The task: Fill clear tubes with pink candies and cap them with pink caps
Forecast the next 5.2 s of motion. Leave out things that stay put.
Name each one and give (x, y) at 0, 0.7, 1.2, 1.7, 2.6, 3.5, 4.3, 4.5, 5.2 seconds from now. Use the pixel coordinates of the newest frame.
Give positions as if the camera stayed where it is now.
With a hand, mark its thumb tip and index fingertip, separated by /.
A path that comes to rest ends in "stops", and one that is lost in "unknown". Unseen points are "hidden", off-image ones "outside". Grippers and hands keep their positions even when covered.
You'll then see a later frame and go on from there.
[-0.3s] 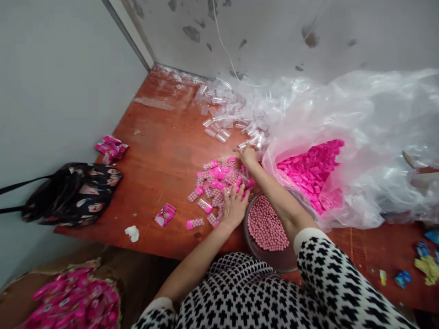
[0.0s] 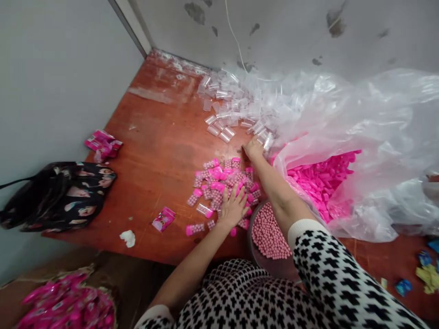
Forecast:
clear plastic tube: (258, 140) (290, 227) (277, 233) (298, 246) (285, 231) (296, 232) (299, 251) (296, 252) (287, 260)
pink plastic cap: hidden hidden hidden hidden (329, 205) (312, 238) (305, 249) (300, 250) (295, 258)
left hand: (248, 207)/(248, 195) (246, 233)/(249, 217) (246, 226)/(247, 210) (295, 248)/(294, 234) (291, 240)/(285, 228) (303, 243)/(302, 234) (303, 264)/(304, 255) (301, 265)/(299, 260) (290, 265)/(288, 257)
right hand: (245, 145)/(255, 140) (293, 227)/(289, 223) (273, 242)/(274, 227) (295, 258)/(292, 242) (327, 205)/(321, 201) (316, 247)/(308, 233) (307, 264)/(299, 248) (304, 263)/(299, 250) (296, 270)/(290, 250)

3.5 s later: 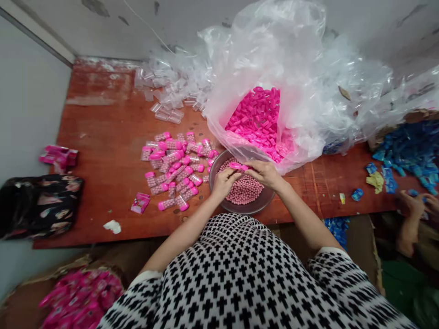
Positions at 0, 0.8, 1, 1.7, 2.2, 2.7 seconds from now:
clear plastic tube: (235, 169) (233, 179) (232, 181) (224, 187) (218, 178) hidden
pink plastic cap: (243, 167) (237, 176) (235, 178) (229, 184) (220, 173) hidden
left hand: (240, 174)/(241, 170) (234, 185)/(238, 180) (233, 186)/(236, 186) (227, 190)/(229, 188) (221, 178)/(222, 174) unknown
right hand: (245, 171)/(241, 166) (239, 185)/(238, 180) (239, 186)/(239, 181) (230, 190)/(221, 178) (220, 187)/(220, 166) (215, 191)/(218, 165)

